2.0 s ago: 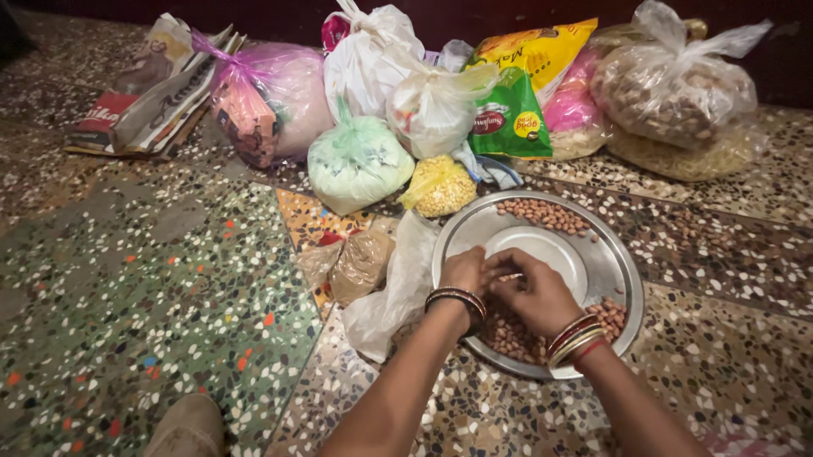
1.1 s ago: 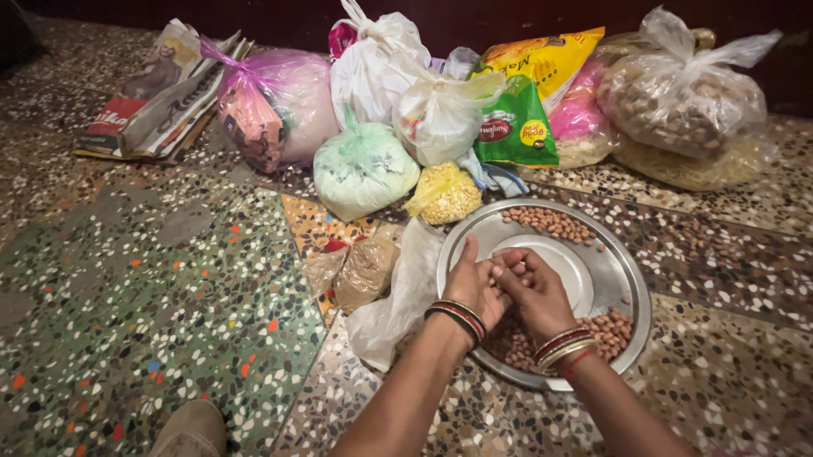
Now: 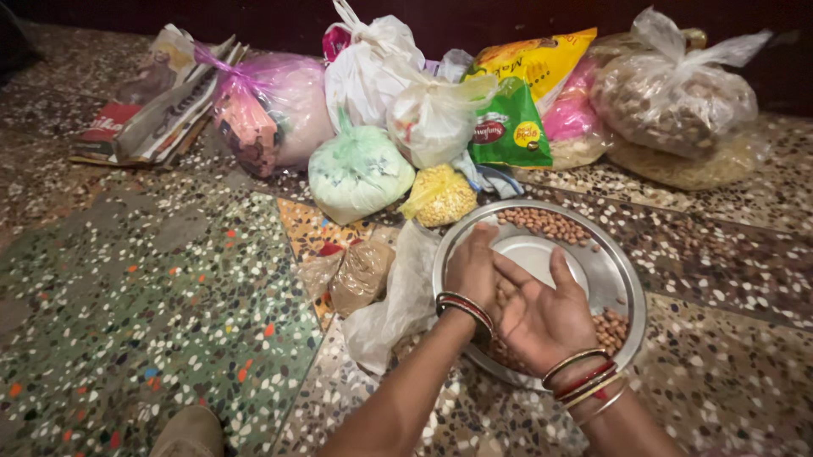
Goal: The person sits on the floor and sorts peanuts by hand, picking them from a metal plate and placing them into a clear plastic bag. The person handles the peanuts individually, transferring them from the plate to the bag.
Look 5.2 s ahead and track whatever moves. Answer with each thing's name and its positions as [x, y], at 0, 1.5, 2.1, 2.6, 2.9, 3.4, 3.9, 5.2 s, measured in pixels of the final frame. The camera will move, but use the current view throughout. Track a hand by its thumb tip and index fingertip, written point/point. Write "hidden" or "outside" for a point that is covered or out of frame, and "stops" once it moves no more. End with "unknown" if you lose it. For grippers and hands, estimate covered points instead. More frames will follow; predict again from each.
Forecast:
left hand: [478, 235]/[493, 243] [473, 280]/[471, 269] [511, 218]/[513, 212] [515, 223]/[522, 208] [512, 249]/[516, 242] [490, 286]/[506, 286] [483, 325]/[488, 295] [475, 298]/[479, 288]
right hand: [557, 238]/[481, 250] [518, 260]/[505, 248] [549, 257]/[539, 227] [554, 258]/[541, 230] [547, 261]/[529, 247] [531, 294]/[517, 289] [521, 325]/[511, 299] [508, 301]/[506, 288]

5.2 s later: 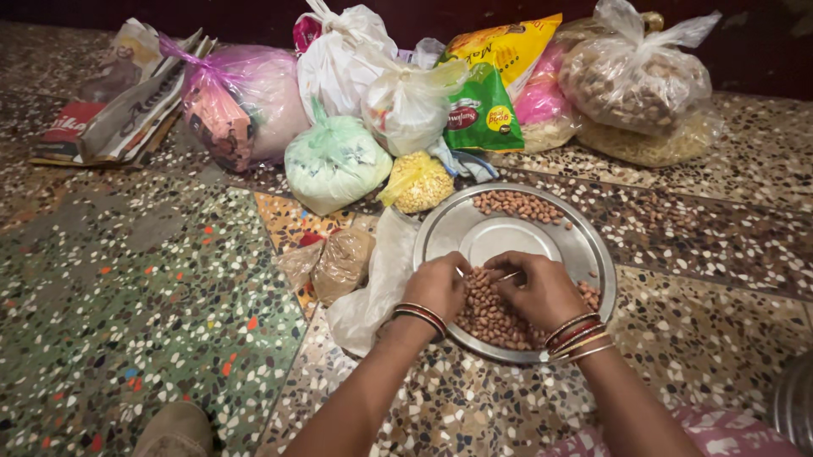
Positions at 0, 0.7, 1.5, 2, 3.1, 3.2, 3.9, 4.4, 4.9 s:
left hand: [461, 279]/[465, 269] [460, 259]/[469, 258] [459, 261]/[463, 254] [447, 245]/[446, 267] [462, 265]/[462, 261] [459, 268]/[467, 261] [464, 242]/[472, 272] [459, 255]/[476, 249] [427, 226]/[478, 240]
right hand: [493, 279]/[491, 267] [486, 269]/[482, 258] [481, 263]/[479, 256] [492, 236]/[502, 258] [479, 262]/[478, 261] [478, 261]/[478, 264] [477, 248]/[483, 263] [484, 252]/[474, 247] [498, 238]/[486, 227]

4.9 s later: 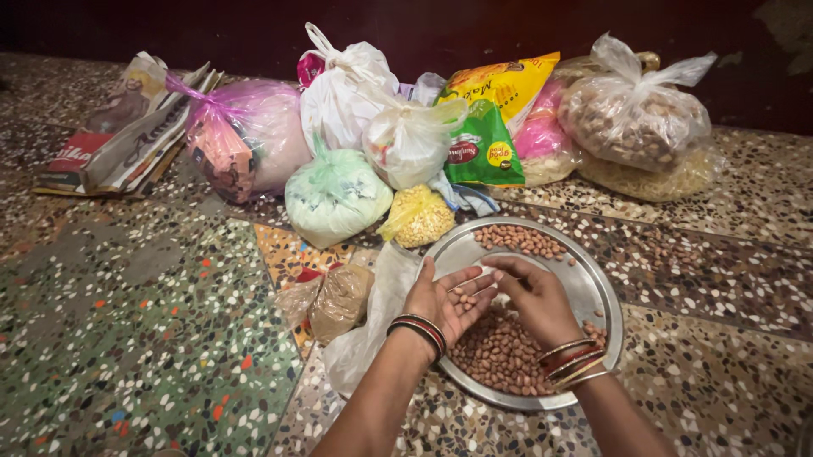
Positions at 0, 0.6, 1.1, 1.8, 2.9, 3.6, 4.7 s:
left hand: [426, 260]/[477, 274] [516, 262]/[476, 246] [488, 256]/[450, 249] [526, 303]/[535, 288] [472, 318]/[475, 313] [472, 301]/[477, 300] [479, 297]/[479, 304]
right hand: [496, 274]/[484, 263] [528, 266]/[476, 264] [534, 257]/[450, 264] [590, 250]/[502, 259] [496, 305]/[485, 303] [486, 306]/[484, 293] [486, 304]/[486, 299]

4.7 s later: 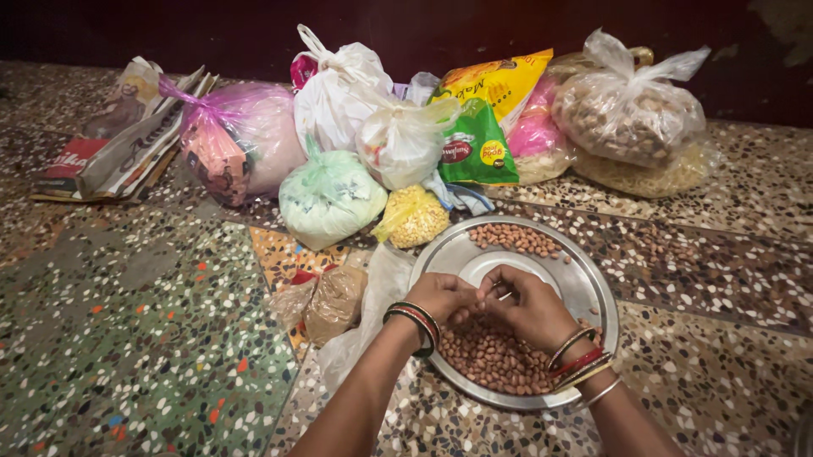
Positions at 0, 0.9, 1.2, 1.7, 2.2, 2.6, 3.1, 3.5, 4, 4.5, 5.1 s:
round steel plate of peanuts: [513, 311] [513, 311] [513, 311] [513, 311] [513, 311] [513, 311] [513, 311] [513, 311] [513, 311] [513, 305] [469, 293]
left hand: [476, 295]/[475, 302] [473, 280]/[469, 275] [473, 249]/[476, 249] [493, 228]/[499, 227] [493, 244]/[505, 241] [493, 285]/[508, 275] [486, 318]/[505, 308] [468, 322]/[481, 312] [485, 329]/[490, 314] [428, 302]/[415, 273] [360, 296]/[343, 273]
right hand: [483, 302]/[483, 297] [480, 283]/[476, 268] [511, 270]/[505, 246] [528, 276]/[522, 246] [531, 276]/[519, 248] [561, 287]/[555, 266] [557, 327]/[546, 302] [529, 328]/[518, 310] [509, 329]/[505, 313] [578, 291]/[593, 271] [545, 262]/[547, 257]

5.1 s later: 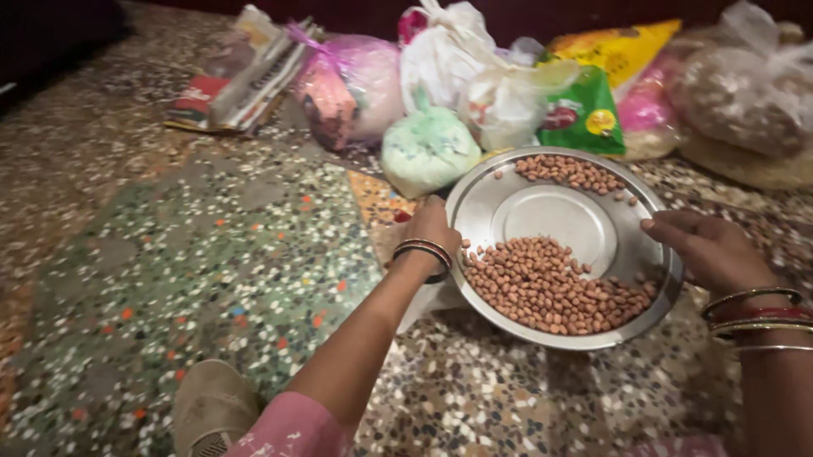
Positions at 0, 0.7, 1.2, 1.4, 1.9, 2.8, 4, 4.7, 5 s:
round steel plate of peanuts: [563, 246] [326, 249] [285, 258] stops
left hand: [454, 235]/[439, 214] [236, 254]/[241, 238] [214, 277]/[216, 264] [219, 284]/[221, 273] [231, 280]/[226, 257] [305, 283]/[311, 277] [315, 276]/[327, 267] [330, 261]/[334, 267] [317, 253]/[329, 256]
right hand: [648, 227]/[647, 226] [397, 208]/[405, 205] [345, 221]/[356, 215] [341, 229]/[347, 226] [348, 250]/[353, 226] [319, 291]/[314, 272] [315, 280]/[304, 270] [314, 274]/[313, 256] [323, 265]/[323, 255]

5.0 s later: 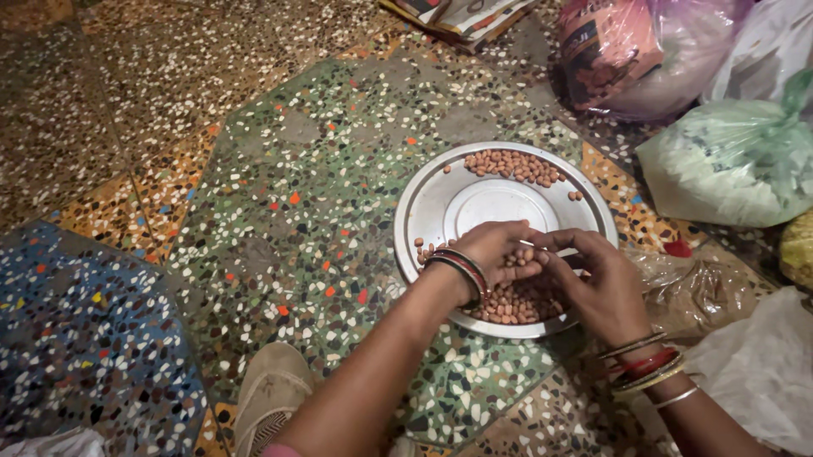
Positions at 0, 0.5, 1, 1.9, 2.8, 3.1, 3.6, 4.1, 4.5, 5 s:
left hand: [524, 231]/[537, 241] [515, 250]/[526, 229] [517, 266]/[528, 238] [525, 245]/[531, 238] [532, 161]/[535, 155] [533, 168]/[538, 153] [519, 241]/[527, 241] [553, 268]/[581, 255] [456, 238]/[466, 224] [489, 288]/[501, 264]
right hand: [546, 259]/[546, 244] [540, 263]/[538, 241] [535, 270]/[533, 252] [541, 258]/[542, 231] [561, 204]/[559, 178] [553, 199]/[556, 179] [596, 224]/[593, 197] [592, 227]/[584, 209] [551, 264]/[553, 236] [520, 297]/[509, 262]

